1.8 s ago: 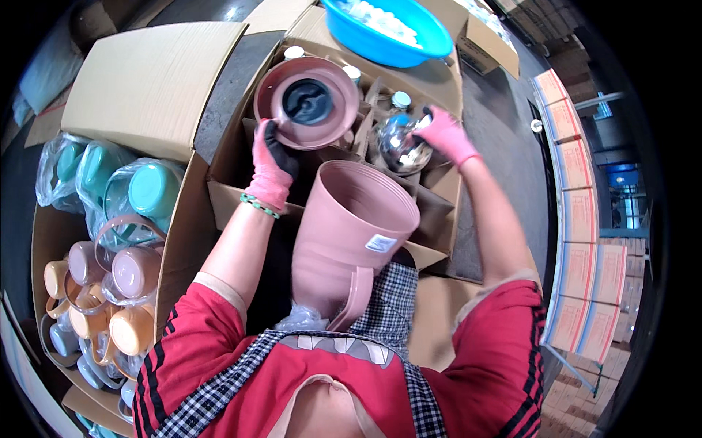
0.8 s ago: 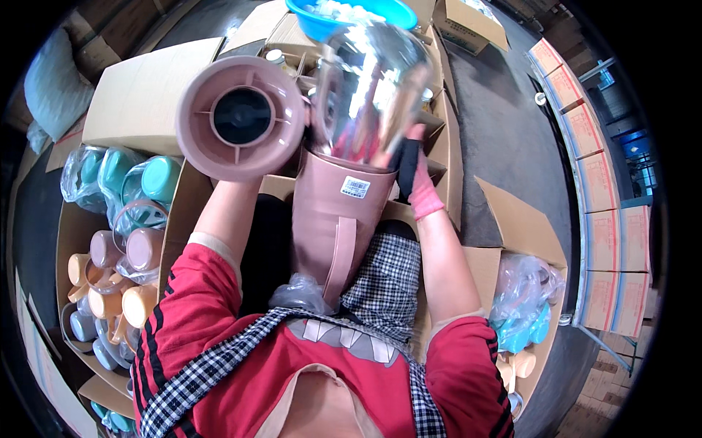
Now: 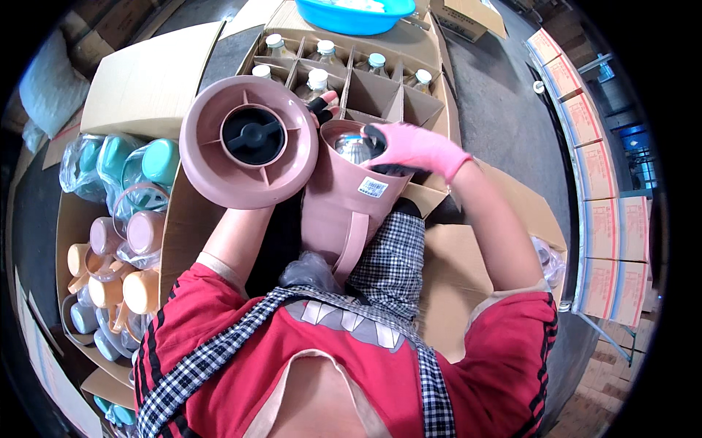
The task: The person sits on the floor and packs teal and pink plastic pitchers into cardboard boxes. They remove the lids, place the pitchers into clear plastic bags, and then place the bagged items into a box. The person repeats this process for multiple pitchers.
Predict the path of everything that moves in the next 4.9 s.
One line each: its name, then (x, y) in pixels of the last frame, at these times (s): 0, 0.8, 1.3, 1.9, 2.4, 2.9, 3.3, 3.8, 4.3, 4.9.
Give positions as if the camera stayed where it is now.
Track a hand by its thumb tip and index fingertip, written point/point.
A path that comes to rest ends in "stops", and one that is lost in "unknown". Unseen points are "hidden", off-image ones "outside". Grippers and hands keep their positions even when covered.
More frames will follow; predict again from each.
pink plastic pitcher: (347, 208) (345, 204) (359, 224) (345, 200) (355, 199) (336, 197) (333, 199) (357, 213) (343, 210) (351, 221)
pink round screw-on base: (250, 140) (367, 132) (378, 144) (365, 145) (380, 151) (349, 149) (348, 150) (372, 158) (364, 163) (382, 180)
left hand: (271, 103)/(312, 93) (343, 153)/(333, 99) (379, 188)/(361, 133) (326, 107)/(339, 113) (355, 132)/(353, 122) (321, 117)/(330, 118) (329, 127)/(331, 119) (346, 152)/(336, 128) (354, 158)/(345, 157) (338, 130)/(356, 149)
right hand: (360, 172)/(369, 142) (425, 125)/(401, 114) (413, 126)/(389, 119) (422, 146)/(405, 139) (450, 137)/(422, 134) (404, 148)/(395, 144) (407, 144)/(397, 141) (418, 129)/(397, 135) (405, 145)/(387, 143) (401, 189)/(396, 173)

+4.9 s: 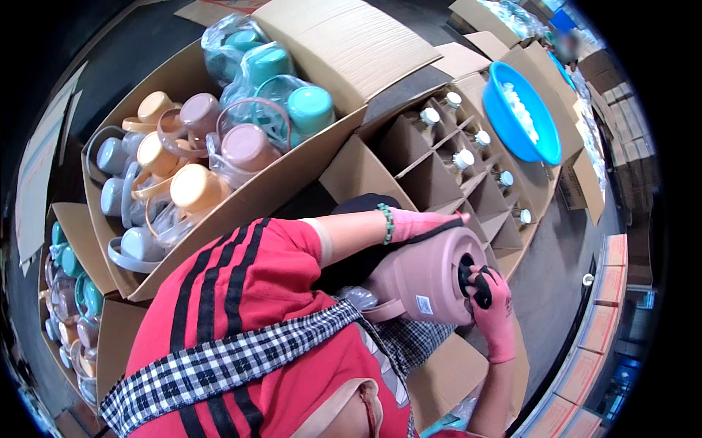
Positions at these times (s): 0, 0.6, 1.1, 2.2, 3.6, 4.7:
pink plastic pitcher: (415, 283) (413, 284) (417, 275) (436, 286) (461, 296) (461, 296)
pink round screw-on base: (465, 275) (464, 279) (460, 275) (497, 277) (534, 262) hidden
clear plastic bag: (355, 298) (355, 298) (355, 298) (372, 23) (567, 168) (533, 241)
left hand: (466, 216)/(464, 239) (467, 227)/(465, 250) (469, 225)/(468, 244) (277, 10)/(286, 3) (510, 230)/(528, 224) (526, 197)/(522, 193)
right hand: (473, 291)/(480, 279) (477, 302)/(474, 293) (461, 271)/(470, 275) (411, 330)/(405, 336) (537, 250)/(548, 242) (516, 341)/(514, 310)

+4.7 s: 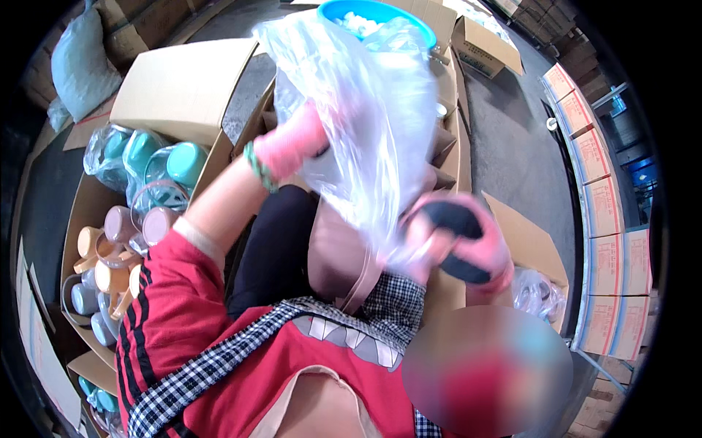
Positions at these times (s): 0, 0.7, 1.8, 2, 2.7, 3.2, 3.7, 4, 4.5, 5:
pink plastic pitcher: (346, 250) (346, 250) (365, 227) (383, 216) (412, 218) (158, 99) (88, 192) (94, 176) (109, 207) (101, 208)
pink round screw-on base: hidden hidden (399, 71) (393, 101) hidden hidden hidden hidden hidden hidden
clear plastic bag: (362, 131) (365, 136) (387, 109) (406, 147) (409, 166) (126, 114) (63, 220) (104, 200) (122, 193) (112, 198)
left hand: (364, 97)/(367, 96) (320, 161)/(335, 149) (312, 178)/(322, 172) (374, 222)/(356, 183) (365, 227)/(394, 183) (198, 204)/(135, 143) (99, 227)/(94, 228) (52, 197)/(58, 199) (100, 221)/(95, 233) (158, 181)/(151, 182)
right hand: (441, 238)/(416, 209) (428, 230)/(425, 222) (458, 245)/(460, 218) (451, 259)/(472, 230) (428, 285)/(433, 265) (225, 173)/(220, 154) (123, 194)/(124, 181) (202, 158)/(212, 141) (367, 200)/(368, 182) (370, 220)/(380, 203)

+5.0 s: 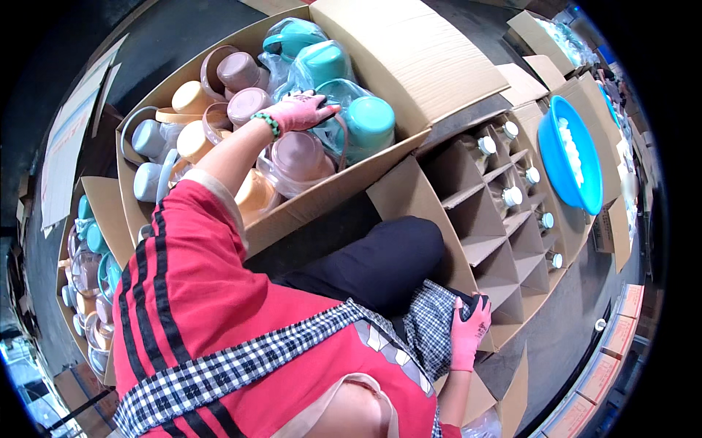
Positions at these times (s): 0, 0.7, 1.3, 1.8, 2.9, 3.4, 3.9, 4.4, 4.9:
teal plastic pitcher: (366, 125) (358, 117) (353, 45) (454, 211) (512, 340) (448, 296) (448, 307) (444, 309) (451, 291)
teal round screw-on base: hidden hidden (371, 117) (450, 119) (588, 344) (492, 290) (506, 306) (508, 299) (505, 287)
right hand: (461, 303)/(476, 297) (460, 324)/(473, 320) (459, 320)/(471, 317) (559, 336)/(545, 307) (510, 393)/(511, 389) (389, 345)/(391, 334) (537, 297)/(523, 286) (525, 322)/(517, 295) (526, 318)/(508, 301)

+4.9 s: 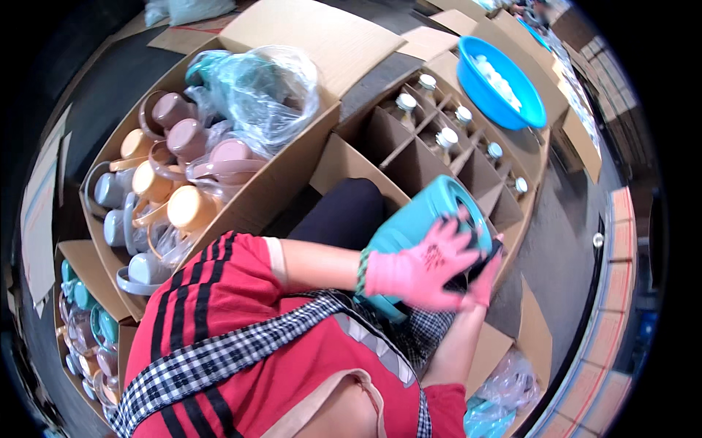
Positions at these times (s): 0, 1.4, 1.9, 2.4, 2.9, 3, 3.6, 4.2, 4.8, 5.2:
teal round screw-on base: (461, 214) (433, 134) (394, 103) (409, 114) (407, 112) (406, 112) (397, 109) (356, 102) (395, 160) (387, 160)
silver glass vacuum liner: (442, 146) hidden (436, 150) (442, 169) (436, 163) (436, 163) (446, 145) (478, 109) (476, 193) (447, 207)
left hand: (465, 292)/(476, 256) (431, 145)/(419, 138) (379, 104)/(380, 104) (395, 115)/(395, 117) (386, 111)/(391, 113) (388, 111)/(391, 113) (375, 118)/(382, 114) (409, 101)/(423, 103) (427, 154)/(436, 152) (419, 157)/(435, 157)
right hand: (502, 238)/(477, 230) (425, 145)/(455, 126) (427, 145)/(444, 136) (429, 148)/(439, 140) (426, 158)/(430, 146) (425, 154)/(434, 145) (446, 139)/(457, 125) (516, 208)/(514, 197) (489, 203)/(502, 190) (445, 229)/(455, 203)

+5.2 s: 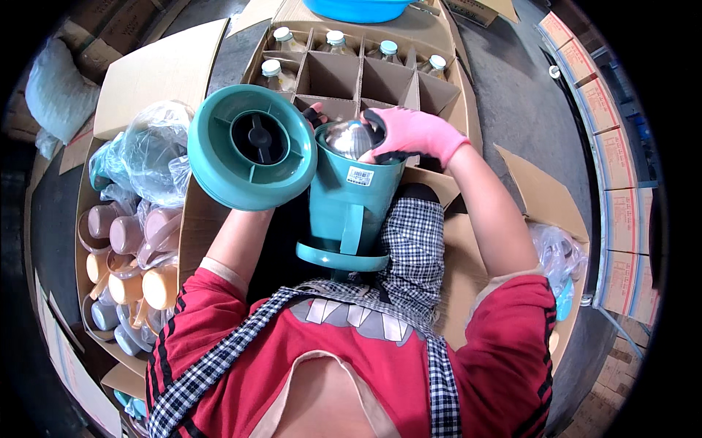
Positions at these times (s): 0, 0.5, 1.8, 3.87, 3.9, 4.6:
teal plastic pitcher: (352, 197) (349, 194) (347, 187) (338, 191) (344, 191) (345, 206)
teal round screw-on base: (253, 146) (352, 71) (353, 129) (350, 136) (357, 137) (379, 142)
left hand: (280, 119)/(299, 106) (310, 80)/(289, 34) (299, 86)/(331, 99) (321, 117)/(326, 121) (328, 121)/(327, 122) (361, 136)/(354, 133)
right hand: (367, 161)/(368, 127) (441, 51)/(382, 57) (403, 139)/(397, 127) (404, 121)/(395, 126) (410, 116)/(402, 121) (416, 118)/(391, 127)

